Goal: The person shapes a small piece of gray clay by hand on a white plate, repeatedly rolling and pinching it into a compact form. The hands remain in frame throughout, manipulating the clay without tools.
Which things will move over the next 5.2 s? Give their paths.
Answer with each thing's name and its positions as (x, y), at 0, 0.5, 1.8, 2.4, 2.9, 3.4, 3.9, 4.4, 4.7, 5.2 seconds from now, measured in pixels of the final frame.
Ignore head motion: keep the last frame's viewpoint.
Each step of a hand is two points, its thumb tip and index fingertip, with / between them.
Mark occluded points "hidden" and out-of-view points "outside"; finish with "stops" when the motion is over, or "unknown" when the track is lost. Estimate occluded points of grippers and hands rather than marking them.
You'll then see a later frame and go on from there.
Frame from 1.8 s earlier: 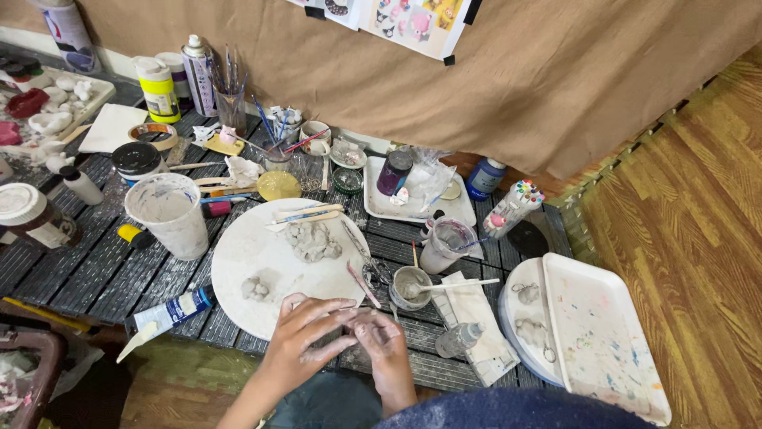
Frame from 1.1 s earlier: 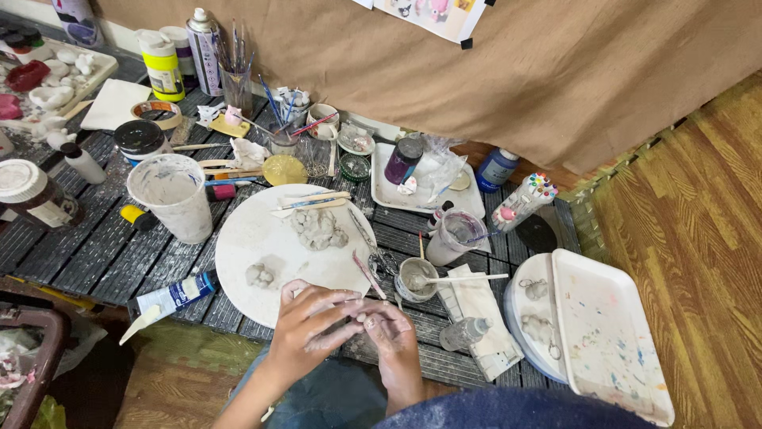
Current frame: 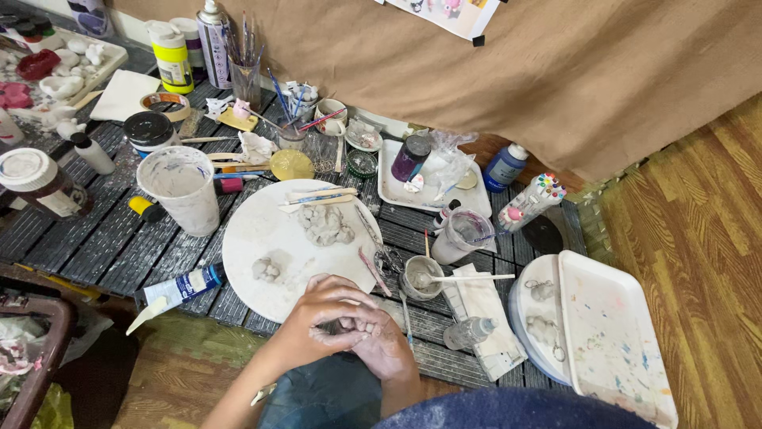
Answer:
left hand: (357, 339)/(371, 319) (360, 332)/(361, 315) (363, 336)/(359, 316) (358, 339)/(364, 319) (360, 339)/(362, 315) (355, 339)/(359, 322) (357, 342)/(360, 321) (358, 352)/(359, 325) stops
right hand: (382, 334)/(351, 307) (372, 326)/(366, 313) (370, 328)/(364, 316) (364, 329)/(363, 320) (369, 325)/(363, 319) (366, 327)/(360, 330) (369, 330)/(355, 325) (366, 330)/(360, 327) stops

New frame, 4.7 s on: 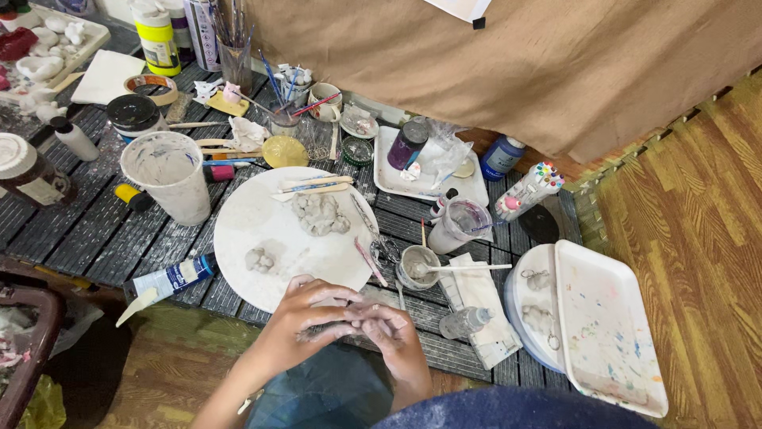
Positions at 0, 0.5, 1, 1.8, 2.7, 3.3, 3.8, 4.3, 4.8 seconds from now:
small gray clay piece: (356, 321) (359, 323) (362, 332) (367, 330) (370, 332) (361, 323) (358, 324) (351, 322) (352, 330)
left hand: (349, 338)/(354, 317) (351, 336)/(354, 319) (357, 344)/(357, 327) (361, 345)/(363, 324) (361, 353)/(360, 319) (356, 336)/(350, 306) (354, 338)/(353, 307) (349, 334)/(346, 296) (346, 343)/(347, 300)
right hand: (366, 322)/(356, 317) (361, 326)/(355, 323) (365, 334)/(356, 319) (379, 333)/(372, 314) (370, 330)/(365, 321) (364, 330)/(362, 315) (360, 326)/(357, 318) (360, 328)/(359, 321) (350, 336)/(345, 325)

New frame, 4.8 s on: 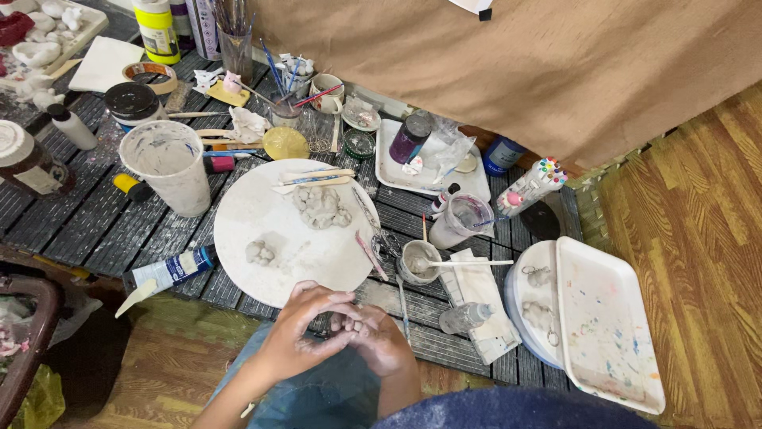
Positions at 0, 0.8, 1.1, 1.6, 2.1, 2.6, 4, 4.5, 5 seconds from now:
small gray clay piece: (354, 325) (353, 326) (352, 322) (354, 321) (354, 319) (355, 321) (343, 310) (343, 310) (336, 305)
left hand: (348, 339)/(349, 296) (349, 338)/(350, 296) (344, 333)/(341, 302) (348, 334)/(350, 313) (350, 330)/(353, 312) (350, 331)/(346, 316) (338, 322)/(336, 305) stops
right hand: (351, 331)/(347, 320) (360, 327)/(340, 316) (353, 330)/(351, 318) (357, 324)/(347, 309) (354, 324)/(343, 310) (354, 324)/(348, 309) (353, 314)/(344, 307) (348, 315)/(344, 302) (343, 315)/(340, 304)

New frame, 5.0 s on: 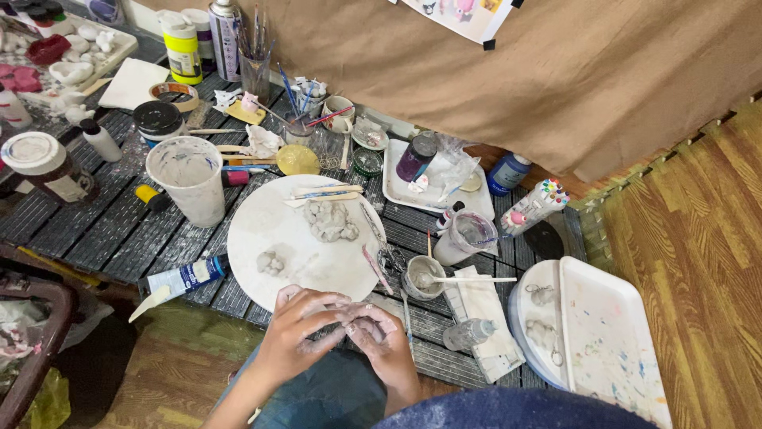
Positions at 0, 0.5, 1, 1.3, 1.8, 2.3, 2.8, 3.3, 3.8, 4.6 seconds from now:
small gray clay piece: (344, 317) (308, 311) (215, 288) (222, 286) (226, 288) (222, 290) (212, 289) (224, 287) (260, 284) (294, 295)
left hand: (343, 333)/(343, 315) (307, 317)/(303, 306) (217, 295)/(209, 284) (226, 296)/(218, 281) (228, 298)/(220, 283) (224, 298)/(219, 283) (214, 299)/(206, 283) (223, 298)/(221, 280) (259, 292)/(259, 275) (294, 307)/(297, 288)
right hand: (350, 327)/(348, 316) (360, 277)/(358, 266) (329, 222)/(327, 199) (325, 213)/(323, 197) (313, 201)/(314, 195) (317, 195)/(320, 194) (334, 206)/(348, 185) (334, 225)/(345, 206) (328, 210)/(331, 205) (359, 244)/(358, 237)

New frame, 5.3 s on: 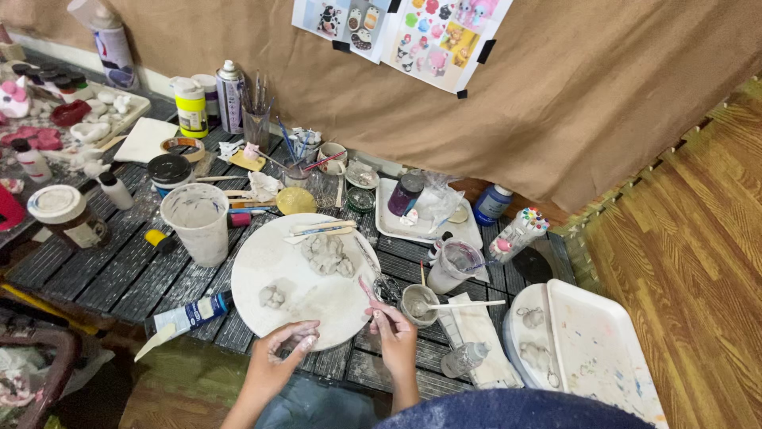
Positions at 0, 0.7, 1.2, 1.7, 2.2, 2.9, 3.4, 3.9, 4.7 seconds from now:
small gray clay piece: (313, 332) (247, 316) (287, 325) (328, 334) (368, 342) (332, 318) (411, 330) (407, 346) (320, 338)
pink sculpting tool: (369, 293) (369, 293) (369, 293) (369, 293) (369, 293) (383, 286) hidden hidden hidden
left hand: (311, 341)/(315, 324) (244, 320)/(248, 309) (312, 338)/(313, 318) (339, 329)/(340, 309) (363, 353)/(364, 337) (331, 325)/(333, 310) (405, 336)/(406, 322) (406, 356)/(403, 341) (321, 341)/(319, 325)
right hand: (376, 312)/(372, 300) (344, 310)/(345, 305) (359, 314)/(356, 305) (393, 312)/(390, 305) (368, 344)/(363, 344) (380, 284)/(382, 281) (416, 332)/(416, 327) (413, 341)/(407, 341) (401, 333)/(394, 336)

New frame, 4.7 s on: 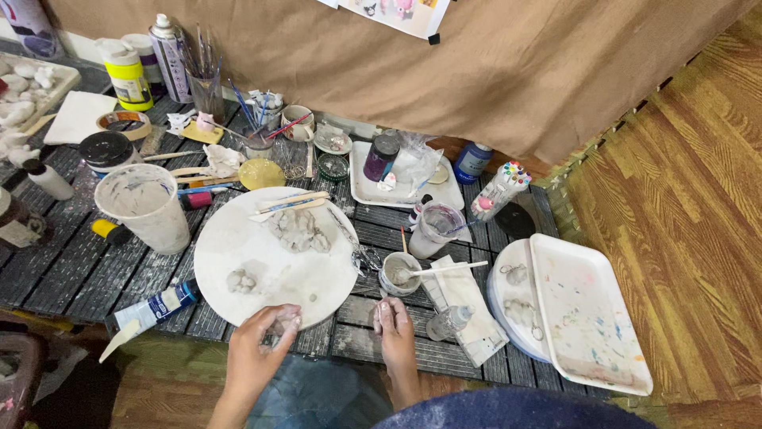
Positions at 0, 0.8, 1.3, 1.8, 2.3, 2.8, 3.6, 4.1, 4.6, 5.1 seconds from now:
small gray clay piece: (294, 321) (288, 316) (272, 314) (288, 311) (306, 308) (332, 302) (347, 297) (350, 289) (342, 284) (342, 288)
pink sculpting tool: hidden hidden (313, 258) (329, 271) (329, 271) (329, 271) (329, 271) (329, 271) hidden hidden
tiny gray clay ball: (313, 298) (313, 298) (313, 298) (323, 298) (330, 302) (338, 300) hidden hidden hidden hidden
left hand: (295, 324)/(292, 308) (288, 318)/(277, 301) (274, 318)/(265, 307) (287, 319)/(287, 303) (303, 317)/(306, 298) (319, 311)/(320, 295) (334, 309)/(334, 293) (334, 300)/(338, 282) (328, 295)/(326, 282) (326, 299)/(330, 284)
right hand: (383, 303)/(376, 307) (372, 305)/(374, 294) (311, 271)/(310, 249) (323, 303)/(324, 294) (335, 308)/(336, 299) (345, 304)/(344, 294) (360, 296)/(357, 288) (364, 287)/(360, 281) (362, 280)/(355, 273) (356, 290)/(352, 280)

